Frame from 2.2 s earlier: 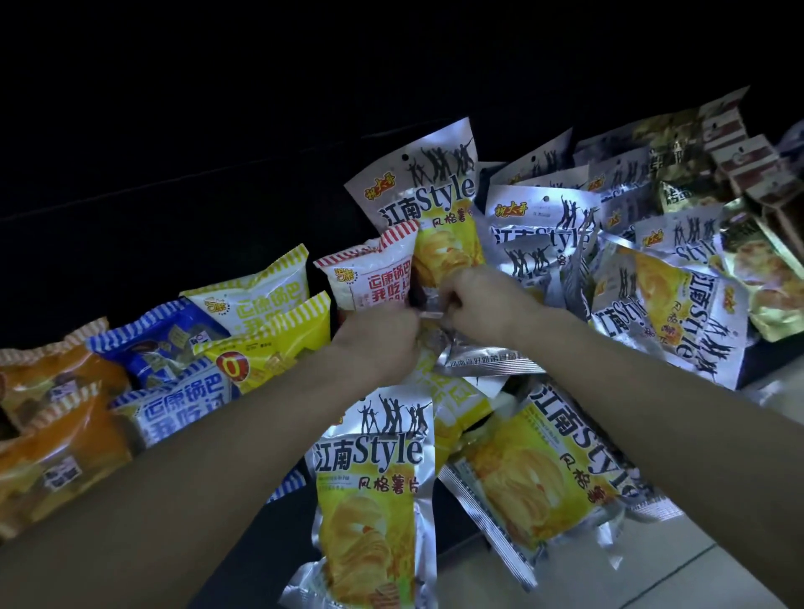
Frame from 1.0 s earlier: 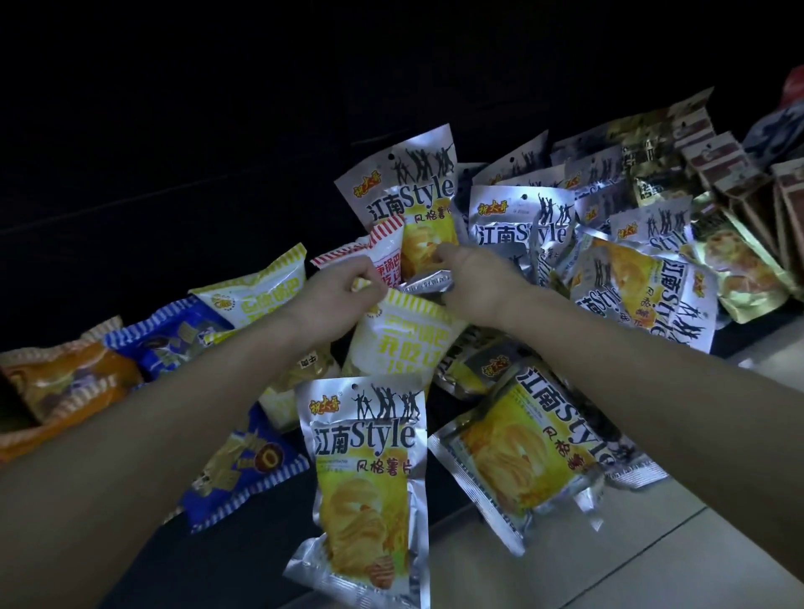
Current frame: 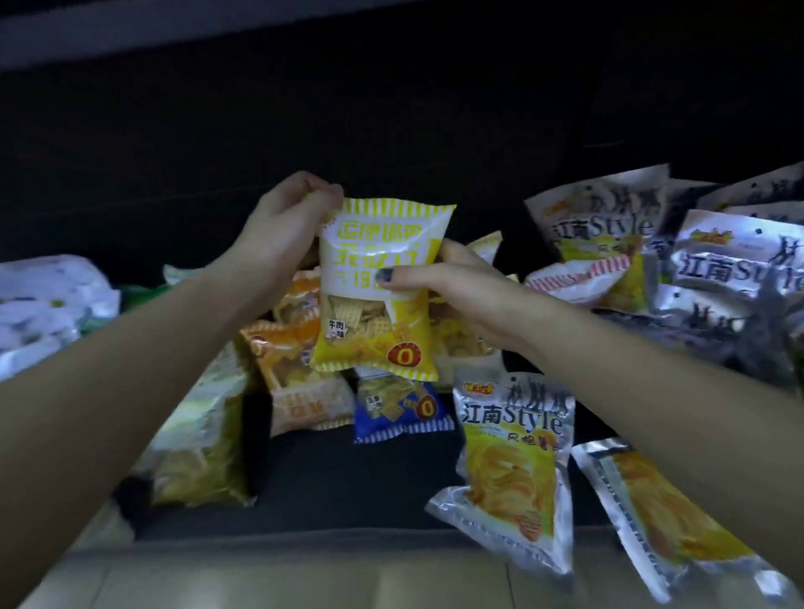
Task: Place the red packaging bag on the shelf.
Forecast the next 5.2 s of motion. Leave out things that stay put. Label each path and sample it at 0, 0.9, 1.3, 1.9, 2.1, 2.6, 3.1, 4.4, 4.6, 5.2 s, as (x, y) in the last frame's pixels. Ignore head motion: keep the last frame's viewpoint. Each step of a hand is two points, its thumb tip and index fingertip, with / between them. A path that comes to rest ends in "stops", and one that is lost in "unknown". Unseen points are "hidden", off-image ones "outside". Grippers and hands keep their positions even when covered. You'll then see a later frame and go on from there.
yellow and white snack bag: (379, 286) (240, 369) (391, 339) (480, 364) (491, 374) (476, 421) (485, 394) stops
silver and yellow chip bag: (511, 467) (511, 467) (507, 467) (579, 415) (600, 396) (595, 401) (579, 399) (589, 365) stops
left hand: (341, 192)/(340, 203) (225, 331)/(233, 320) (392, 310)/(388, 294) (479, 354)/(465, 318) (493, 366)/(453, 323) (475, 391)/(439, 362) (514, 337)/(485, 295) outside outside outside
right hand: (375, 279)/(385, 254) (238, 351)/(256, 327) (489, 389)/(507, 371) (580, 334)/(582, 333) (612, 307)/(611, 291) (500, 396)/(494, 337) (582, 327)/(595, 322) outside outside outside

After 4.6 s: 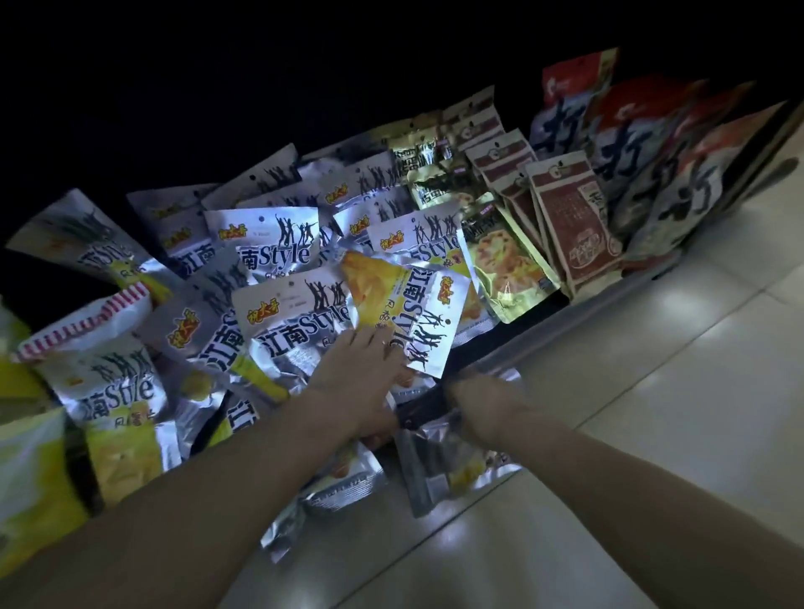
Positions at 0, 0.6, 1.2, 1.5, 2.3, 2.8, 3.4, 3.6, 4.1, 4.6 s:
silver and yellow chip bag: (455, 446) (511, 386) (458, 236) (432, 224) (490, 221) (517, 222) (456, 272) (458, 294) (453, 278) (453, 278)
silver and yellow chip bag: (404, 301) (404, 301) (404, 301) (404, 301) (407, 312) (402, 312) (348, 154) (362, 176) (423, 222) (469, 194)
left hand: (407, 413)/(401, 341) (439, 333)/(446, 290) (461, 283)/(448, 237) (433, 223)/(410, 270) (437, 304)/(414, 253) (413, 308)/(406, 258) (342, 151)/(327, 138) (352, 169)/(332, 166) (409, 209)/(388, 219) (356, 285)/(332, 259)
right hand: (461, 415)/(451, 399) (487, 314)/(488, 307) (491, 203)/(478, 202) (475, 203)/(466, 219) (508, 226)/(510, 223) (533, 225)/(522, 226) (470, 273)/(469, 262) (464, 288)/(471, 259) (488, 217)/(472, 197) (476, 208)/(476, 205)

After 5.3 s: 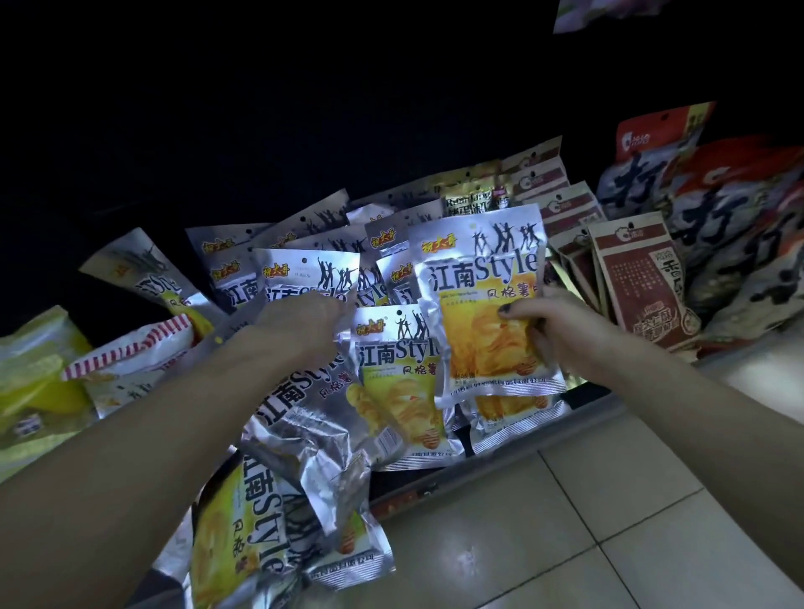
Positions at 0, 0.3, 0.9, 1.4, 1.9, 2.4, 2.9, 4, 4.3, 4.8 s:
silver and yellow chip bag: (487, 308) (472, 342) (397, 394) (402, 399) (407, 390) (400, 388) (401, 396) (406, 410) stops
crumpled silver chip bag: (324, 408) (317, 404) (235, 385) (303, 409) (318, 390) (311, 389) (307, 369) (358, 302) (329, 340) (288, 346)
silver and yellow chip bag: hidden hidden hidden hidden hidden hidden hidden (288, 424) (221, 444) (130, 500)
left hand: (321, 340)/(344, 311) (341, 321)/(337, 329) (325, 273)/(301, 291) (372, 326)/(374, 305) (343, 299)/(337, 299) (332, 290)/(321, 285) (353, 264)/(349, 268) (217, 373)/(218, 341) (130, 390)/(142, 379) (108, 432)/(97, 469)
right hand: (495, 319)/(505, 305) (485, 347)/(494, 342) (402, 398)/(431, 394) (402, 401)/(435, 344) (415, 396)/(429, 382) (400, 388)/(441, 352) (406, 417)/(432, 340) (378, 304)/(392, 301) (354, 334)/(362, 332) (326, 329)/(331, 336)

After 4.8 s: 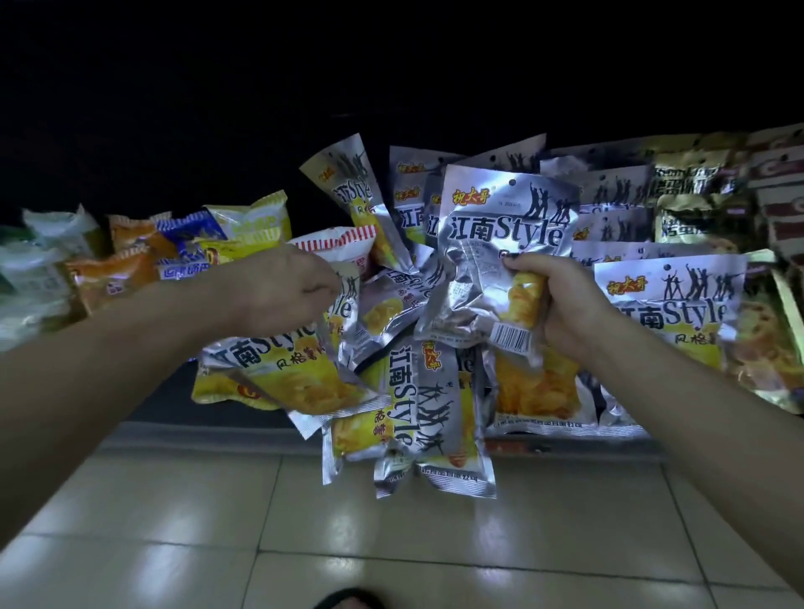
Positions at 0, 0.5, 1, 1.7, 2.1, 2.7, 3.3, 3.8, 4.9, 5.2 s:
red and white striped snack bag: (337, 249) (337, 249) (337, 249) (320, 234) (313, 220) (315, 218) (326, 228) stops
crumpled silver chip bag: (496, 261) (502, 272) (499, 262) (415, 227) (392, 222) (420, 155) (525, 203) (545, 201) (482, 215) (480, 214)
silver and yellow chip bag: (291, 358) (239, 484) stops
silver and yellow chip bag: (356, 198) (356, 198) (356, 198) (356, 198) (343, 174) (389, 168) (469, 209) (480, 208) (434, 213) (432, 211)
silver and yellow chip bag: (389, 308) (389, 308) (389, 308) (389, 308) (389, 308) (389, 308) (398, 304) (380, 295) (363, 283) (351, 279)
left hand: (329, 291)/(319, 315) (373, 377)/(414, 359) (445, 369)/(437, 321) (317, 263)/(324, 231) (324, 252)/(320, 219) (332, 259)/(319, 214) (427, 324)/(427, 257) (362, 293)/(396, 256) (384, 290)/(372, 256) (361, 277)/(364, 243)
right hand: (502, 265)/(507, 272) (504, 272)/(515, 278) (500, 260)/(520, 255) (412, 227)/(427, 230) (391, 232)/(408, 228) (424, 157)/(432, 163) (542, 191)/(539, 189) (559, 202)/(557, 203) (496, 217)/(496, 219) (493, 218)/(495, 219)

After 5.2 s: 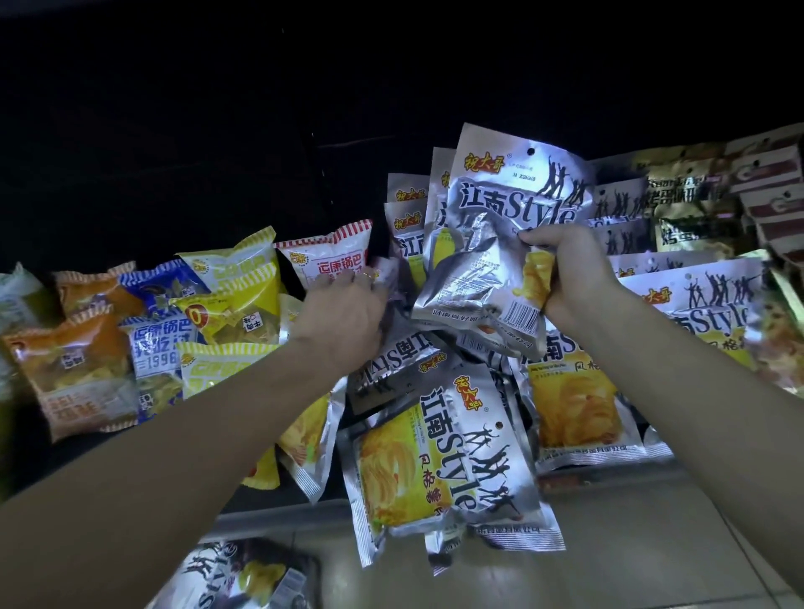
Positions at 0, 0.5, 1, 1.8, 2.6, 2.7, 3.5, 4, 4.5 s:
crumpled silver chip bag: (502, 239) (529, 232) (553, 222) (517, 255) (532, 252) (515, 260) (506, 251) (541, 245) (514, 240)
silver and yellow chip bag: (442, 239) (463, 240) (482, 233) (461, 258) (465, 256) (458, 264) (457, 242) (479, 249) (458, 239)
silver and yellow chip bag: (433, 458) (438, 461) (438, 477) (365, 453) (377, 466) (379, 464) (445, 512) stops
silver and yellow chip bag: (389, 326) (397, 324) (397, 324) (397, 324) (397, 324) (397, 324) (420, 313) (407, 313) (296, 388)
left hand: (375, 317)/(373, 279) (431, 387)/(474, 348) (524, 475)/(529, 415) (412, 409)/(397, 387) (420, 398)/(409, 401) (429, 397)/(422, 400) (421, 346)/(418, 352) (360, 282)/(385, 285) (377, 266)/(335, 301)
right hand: (516, 242)/(521, 243) (540, 231)/(545, 233) (568, 228)/(569, 229) (532, 254)/(528, 257) (548, 256)/(555, 258) (534, 263)/(545, 264) (520, 262)/(513, 260) (548, 254)/(543, 249) (530, 244)/(528, 245)

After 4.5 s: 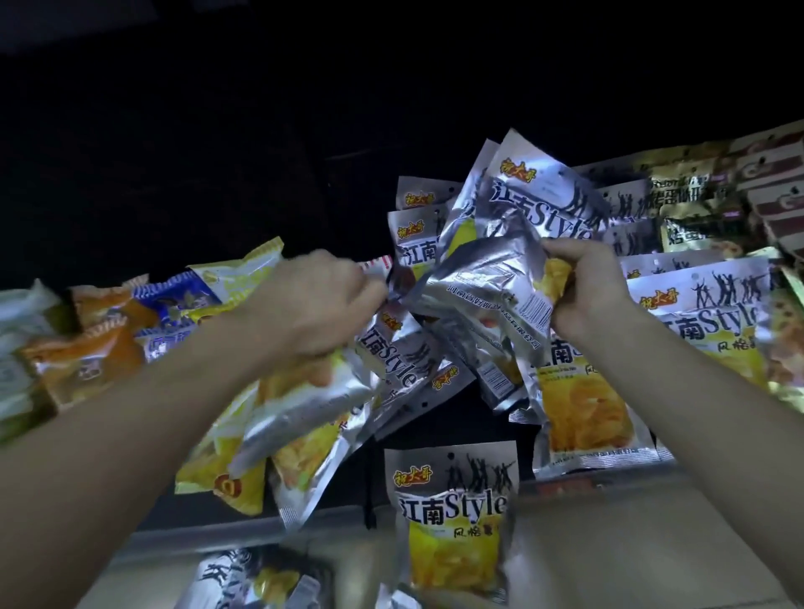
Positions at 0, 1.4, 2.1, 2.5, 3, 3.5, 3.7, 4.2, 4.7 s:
crumpled silver chip bag: (518, 245) (580, 270) (534, 295) (558, 261) (608, 267) (596, 263) (583, 260) (552, 266) (518, 282)
silver and yellow chip bag: (462, 245) (516, 258) (474, 293) (495, 257) (545, 263) (535, 262) (522, 259) (487, 271) (454, 279)
silver and yellow chip bag: (308, 396) (361, 444) stops
silver and yellow chip bag: hidden (439, 265) (441, 266) (453, 264) (486, 280) (448, 282) (442, 283) (429, 290) (426, 283)
left hand: (384, 274)/(343, 309) (443, 316)/(438, 312) (443, 309)/(425, 321) (446, 297)/(425, 325) (474, 313)/(436, 274) (456, 297)/(434, 305) (446, 292)/(431, 300) (442, 300)/(414, 317) (420, 284)/(404, 281)
right hand: (534, 248)/(533, 249) (596, 266)/(573, 270) (550, 292)/(535, 292) (575, 265)/(567, 263) (627, 262)/(604, 264) (617, 257)/(600, 254) (607, 258)/(591, 250) (568, 266)/(575, 266) (530, 280)/(531, 282)

